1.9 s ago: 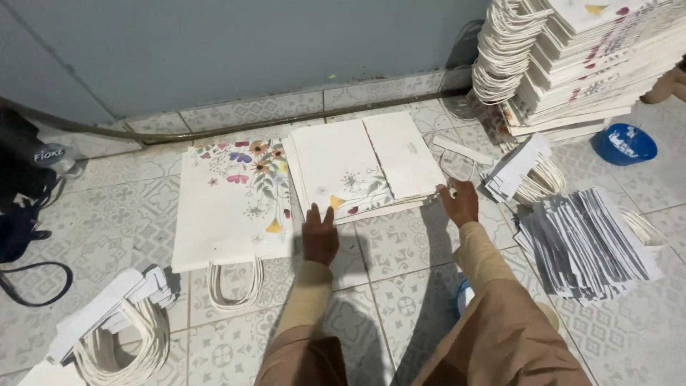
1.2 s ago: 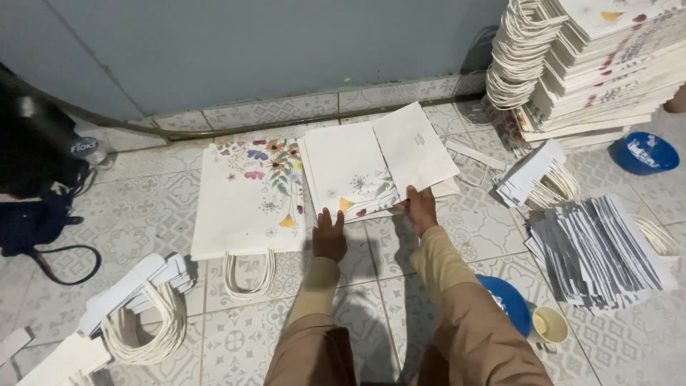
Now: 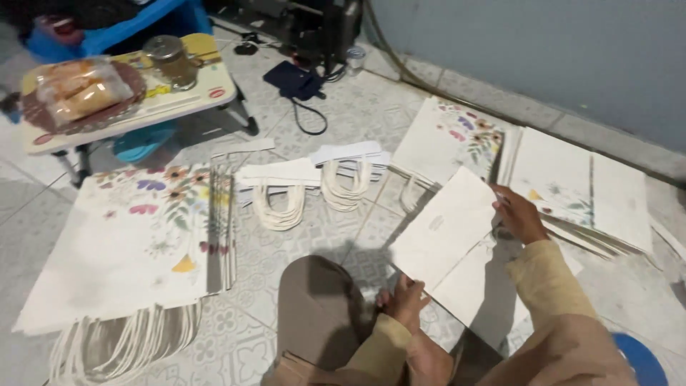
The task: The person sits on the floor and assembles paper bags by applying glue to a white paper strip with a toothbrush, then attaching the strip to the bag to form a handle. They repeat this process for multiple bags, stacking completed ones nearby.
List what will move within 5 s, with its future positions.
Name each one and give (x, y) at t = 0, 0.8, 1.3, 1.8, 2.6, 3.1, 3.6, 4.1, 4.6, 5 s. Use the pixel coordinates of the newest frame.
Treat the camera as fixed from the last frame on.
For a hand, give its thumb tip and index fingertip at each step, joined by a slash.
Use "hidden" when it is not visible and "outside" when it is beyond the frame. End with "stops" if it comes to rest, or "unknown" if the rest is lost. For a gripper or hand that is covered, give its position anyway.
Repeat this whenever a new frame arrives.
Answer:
white floral paper bag: (482, 255) (448, 269) stops
white paper strip with cord handle: (279, 178) (279, 178) (281, 177) (277, 173) (344, 169) (482, 276) (457, 272) (470, 260) (465, 282) (482, 292)
white paper strip with cord handle: hidden hidden hidden (281, 181) (342, 174) (472, 278) (478, 280) stops
blue-headed toothbrush: (613, 361) (613, 361) (613, 361) (613, 361) (613, 361) (613, 361) (622, 371) (621, 380) (614, 365) (619, 368)
left hand: (422, 283)/(419, 279) (352, 237)/(341, 221) (270, 195)/(261, 191) (261, 194)/(256, 189) (326, 186)/(320, 183) (455, 273)/(453, 269) (451, 282)/(448, 281) (475, 279)/(473, 277) (479, 305)/(481, 304) (491, 320)/(490, 315)
right hand: (496, 207)/(492, 190) (414, 184)/(410, 176) (301, 203)/(307, 195) (291, 199)/(298, 188) (364, 207)/(371, 193) (483, 311)/(494, 301) (621, 373)/(617, 370) outside (621, 374)/(617, 370) (626, 376)/(625, 372)

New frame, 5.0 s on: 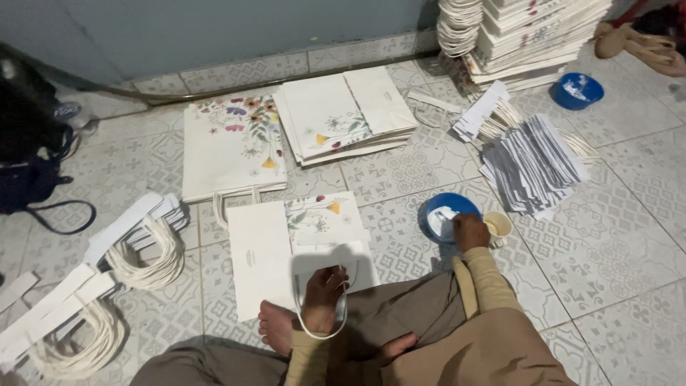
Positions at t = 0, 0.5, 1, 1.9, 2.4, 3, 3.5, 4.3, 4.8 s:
white paper strip with cord handle: (318, 257) (314, 262) stops
blue-headed toothbrush: (452, 221) (411, 247) (366, 258) (342, 266) (372, 252) (360, 260) (337, 275) (332, 276) (368, 262)
left hand: (340, 274)/(340, 269) (348, 268)/(352, 259) (354, 280)/(359, 261) (348, 280)/(357, 262) (345, 280)/(353, 259) (346, 279)/(354, 258) (348, 277)/(355, 261) (347, 278)/(354, 259) (345, 277)/(348, 259)
right hand: (457, 224)/(456, 221) (421, 260)/(417, 253) (371, 274)/(368, 264) (350, 284)/(344, 271) (373, 269)/(371, 257) (365, 277)/(361, 266) (380, 272)/(377, 260) (346, 293)/(337, 279) (376, 280)/(371, 267)

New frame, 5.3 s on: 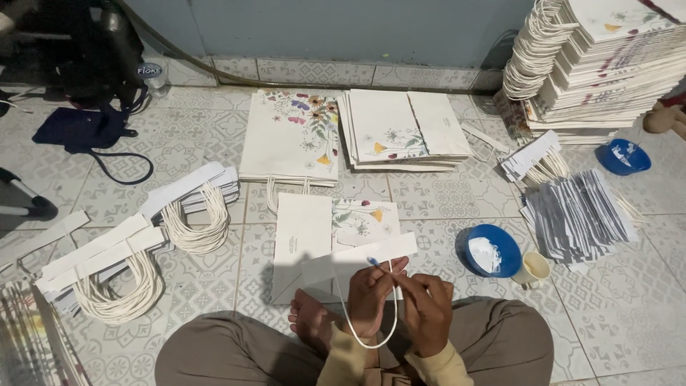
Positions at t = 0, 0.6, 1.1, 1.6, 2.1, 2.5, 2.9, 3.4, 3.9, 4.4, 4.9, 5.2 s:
white paper strip with cord handle: (360, 258) (363, 258) (363, 259) (371, 260) (361, 260) (353, 266) (351, 255) (385, 244) (378, 240) (376, 240) stops
blue-headed toothbrush: (386, 271) (382, 275) (409, 281) (448, 271) (484, 258) (485, 258) (502, 249) (403, 252) (367, 267) (395, 249) (353, 269) (392, 250)
left hand: (395, 277)/(401, 262) (396, 281)/(403, 263) (394, 276)/(395, 259) (347, 283)/(354, 283) (350, 281)/(348, 282) (351, 280)/(351, 286) (343, 276)/(350, 271) (362, 272)/(370, 261) (368, 275)/(367, 259) (365, 275)/(365, 255) stops
right hand: (402, 289)/(399, 274) (399, 289)/(397, 275) (413, 290)/(409, 293) (458, 274)/(453, 273) (488, 259)/(484, 260) (491, 262)/(487, 260) (506, 261)/(504, 256) (415, 265)/(410, 258) (384, 282)/(378, 268) (403, 267)/(401, 255) (371, 286)/(364, 271) (404, 271)/(402, 256)

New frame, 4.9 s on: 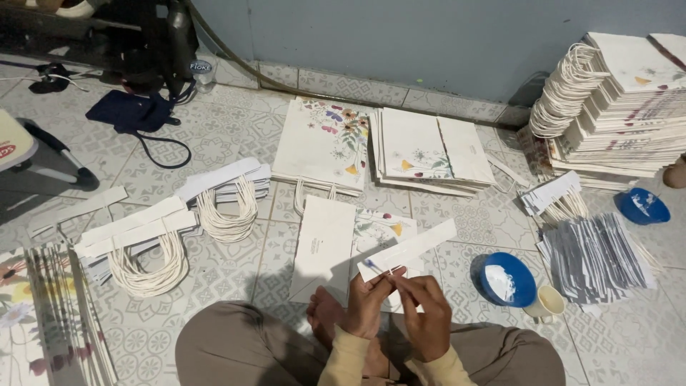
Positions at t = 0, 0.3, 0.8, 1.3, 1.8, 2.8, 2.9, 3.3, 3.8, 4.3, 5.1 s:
blue-headed toothbrush: (386, 273) (424, 260) (394, 277) (394, 281) (436, 263) (421, 275) (409, 279) (442, 264) (405, 279) (435, 260) (448, 259)
left hand: (391, 282)/(393, 263) (393, 281)/(395, 260) (397, 287)/(394, 260) (397, 288)/(399, 268) (397, 288)/(395, 260) (397, 288)/(398, 265) (398, 289)/(401, 271) (395, 288)/(396, 264) (399, 290)/(405, 276) (398, 291)/(399, 265) (402, 293)/(400, 273)
right hand: (402, 291)/(397, 276) (434, 281)/(433, 266) (411, 293)/(406, 279) (409, 298)/(402, 283) (443, 286)/(442, 272) (434, 294)/(429, 280) (425, 296)/(418, 283) (455, 287)/(453, 274) (422, 298)/(415, 283) (443, 282)/(443, 270) (448, 282)/(449, 270)

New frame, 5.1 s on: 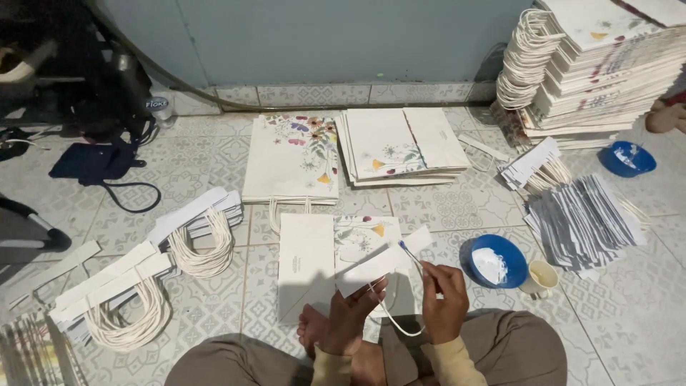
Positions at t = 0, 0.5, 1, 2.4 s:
white paper strip with cord handle: (383, 262) (367, 262) (365, 257) (459, 204)
blue-headed toothbrush: (414, 257) (409, 265) (496, 255) (521, 264)
left hand: (378, 297)/(376, 276) (369, 292)/(369, 278) (347, 285)/(351, 277) (403, 280)/(382, 247)
right hand: (423, 277)/(421, 265) (424, 284)/(420, 273) (489, 261)/(487, 252) (463, 242)/(461, 239)

